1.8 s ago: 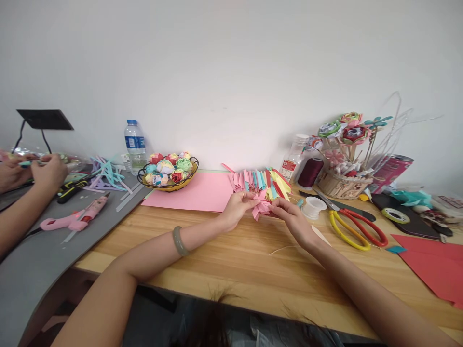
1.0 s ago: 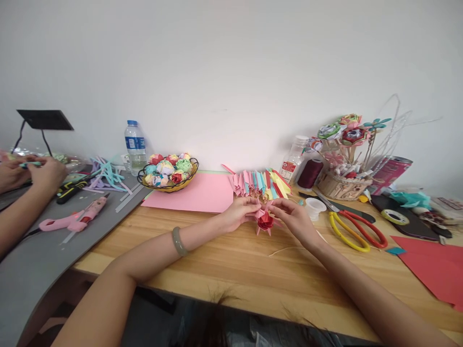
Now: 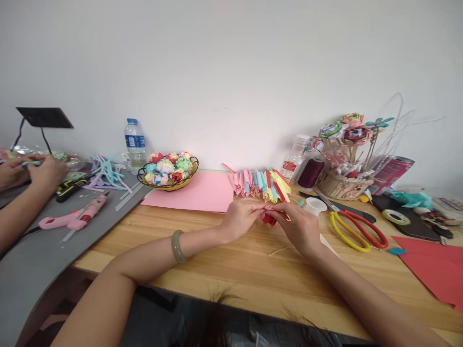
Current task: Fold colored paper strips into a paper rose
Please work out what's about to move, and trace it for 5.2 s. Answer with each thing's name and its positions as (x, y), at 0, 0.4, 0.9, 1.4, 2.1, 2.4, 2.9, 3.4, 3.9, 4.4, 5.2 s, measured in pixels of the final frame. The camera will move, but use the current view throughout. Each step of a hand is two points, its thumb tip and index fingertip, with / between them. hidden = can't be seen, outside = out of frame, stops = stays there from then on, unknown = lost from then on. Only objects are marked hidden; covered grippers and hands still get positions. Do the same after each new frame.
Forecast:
red and pink paper rose: (269, 218) (267, 217) (265, 217) (266, 218) (263, 222) (267, 227) (267, 231) (265, 232) (265, 232) (266, 229) (265, 225)
left hand: (263, 209)/(271, 208) (266, 209)/(268, 205) (266, 211)/(269, 208) (267, 212)/(270, 211) (267, 217)/(266, 217) (268, 214)/(266, 212) (268, 221)/(263, 218) (266, 221)/(263, 218) (268, 223)/(266, 218) (268, 218)/(265, 218) (262, 204)/(265, 202)
right hand: (272, 211)/(271, 211) (274, 213)/(270, 213) (278, 217)/(267, 215) (278, 217)/(268, 215) (269, 217)/(269, 218) (270, 212)/(272, 216) (264, 220)/(264, 221) (265, 224)/(262, 223) (264, 224)/(261, 229) (264, 217)/(262, 225) (271, 216)/(265, 218)

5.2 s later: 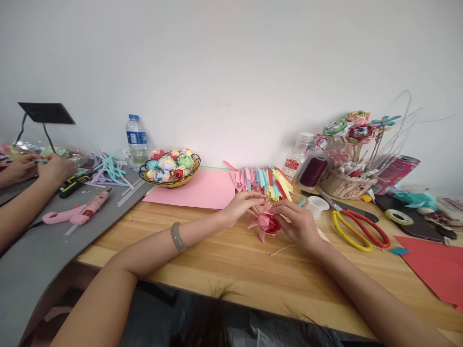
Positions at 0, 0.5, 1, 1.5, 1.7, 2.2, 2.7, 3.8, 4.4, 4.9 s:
red and pink paper rose: (267, 223) (264, 207) (270, 211) (274, 200) (270, 197) (264, 212) (279, 202) (286, 209) (276, 218) (281, 223)
left hand: (264, 202)/(267, 200) (267, 205)/(263, 204) (267, 206)/(262, 206) (264, 200)/(257, 198) (260, 195)/(256, 189) (269, 213)/(272, 214) (267, 203)/(265, 198) (268, 207)/(277, 205) (267, 214)/(265, 214) (260, 222)/(260, 213)
right hand: (273, 214)/(267, 216) (270, 208)/(273, 214) (275, 205)/(281, 216) (287, 198)/(286, 189) (293, 193)/(287, 189) (313, 180)/(311, 176) (275, 209)/(272, 191) (282, 219)/(293, 201) (281, 221)/(270, 211) (310, 208)/(297, 193)

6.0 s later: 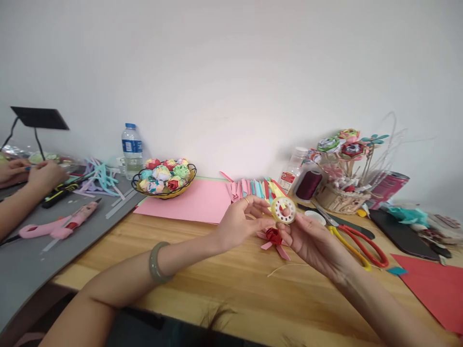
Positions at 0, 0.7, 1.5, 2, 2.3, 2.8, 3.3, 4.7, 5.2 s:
small yellowish tape roll: (284, 209) (280, 211) (278, 209) (275, 211) (274, 212) (274, 216) (273, 214) (280, 214) (295, 207)
left hand: (276, 224)/(269, 209) (274, 224)/(268, 204) (267, 218)/(273, 228) (267, 217)/(273, 228) (268, 222)/(268, 229) (263, 220)/(264, 225) (269, 230)/(270, 235) (270, 238)/(269, 244) (273, 242)/(269, 250)
right hand: (293, 215)/(284, 214) (290, 219)/(282, 212) (286, 217)/(279, 212) (284, 218)/(275, 213) (283, 220)/(273, 212) (275, 219)/(278, 232) (281, 226)/(274, 217) (288, 228)/(279, 224) (284, 223)/(274, 220)

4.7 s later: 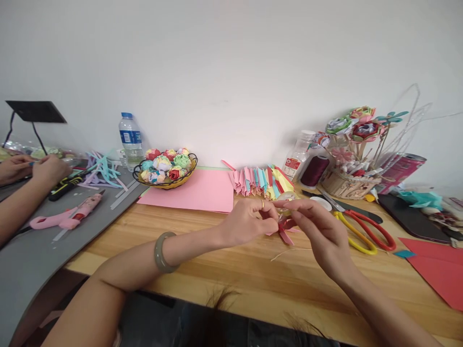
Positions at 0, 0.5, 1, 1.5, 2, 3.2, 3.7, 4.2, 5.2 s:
red and pink paper rose: (284, 227) (284, 227) (284, 227) (279, 219) (281, 217) (281, 221) (284, 220) stops
small yellowish tape roll: (286, 199) (300, 191) (326, 190) (341, 202) (320, 203) (315, 198) (313, 198) (315, 198) (344, 190)
left hand: (275, 224)/(273, 230) (278, 228)/(273, 235) (284, 210)/(276, 213) (280, 230)/(283, 226) (289, 223)/(296, 216) (293, 238)/(290, 224) (295, 237)/(290, 218) (302, 240)/(295, 222) (303, 233)/(299, 221)
right hand: (294, 213)/(284, 209) (289, 209)/(279, 206) (311, 208)/(306, 208) (338, 210)/(332, 213) (321, 215)/(316, 221) (309, 218)/(310, 224) (302, 217)/(306, 223) (303, 220)/(305, 225) (325, 218)/(326, 223)

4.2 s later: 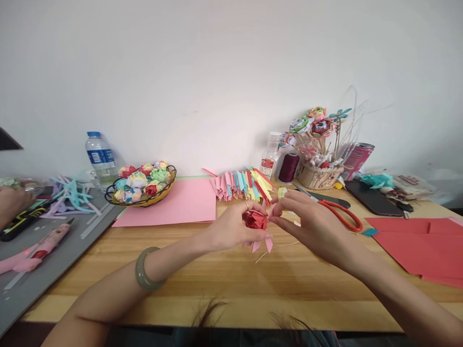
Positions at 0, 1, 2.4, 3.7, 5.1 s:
red and pink paper rose: (255, 221) (256, 220) (252, 210) (254, 217) (248, 233)
small yellowish tape roll: (282, 194) (301, 184) (304, 202) (282, 189) (283, 237)
left hand: (274, 236)/(268, 220) (274, 229)/(272, 218) (270, 216)/(260, 203) (264, 223)/(266, 214) (262, 221)/(261, 226)
right hand: (274, 217)/(277, 221) (288, 212)/(291, 216) (285, 218)/(281, 214) (272, 208)/(282, 208) (275, 229)/(287, 234)

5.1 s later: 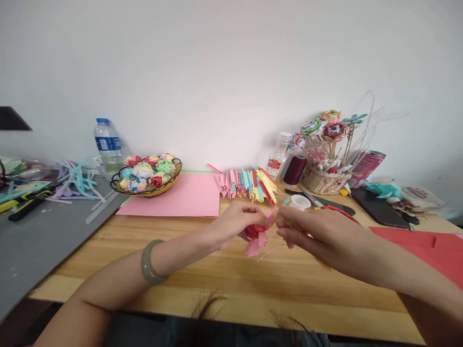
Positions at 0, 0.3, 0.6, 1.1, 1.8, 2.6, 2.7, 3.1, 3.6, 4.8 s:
small yellowish tape roll: (291, 239) hidden hidden hidden hidden hidden hidden hidden hidden (282, 220)
right hand: (283, 230)/(295, 236) (282, 225)/(283, 227) (283, 221)/(282, 223) (280, 219)/(282, 221) (277, 215)/(278, 215) (277, 217)/(280, 214) (279, 217)/(282, 216) (283, 218)/(283, 220) (274, 220)/(280, 219) (269, 222)/(273, 220)

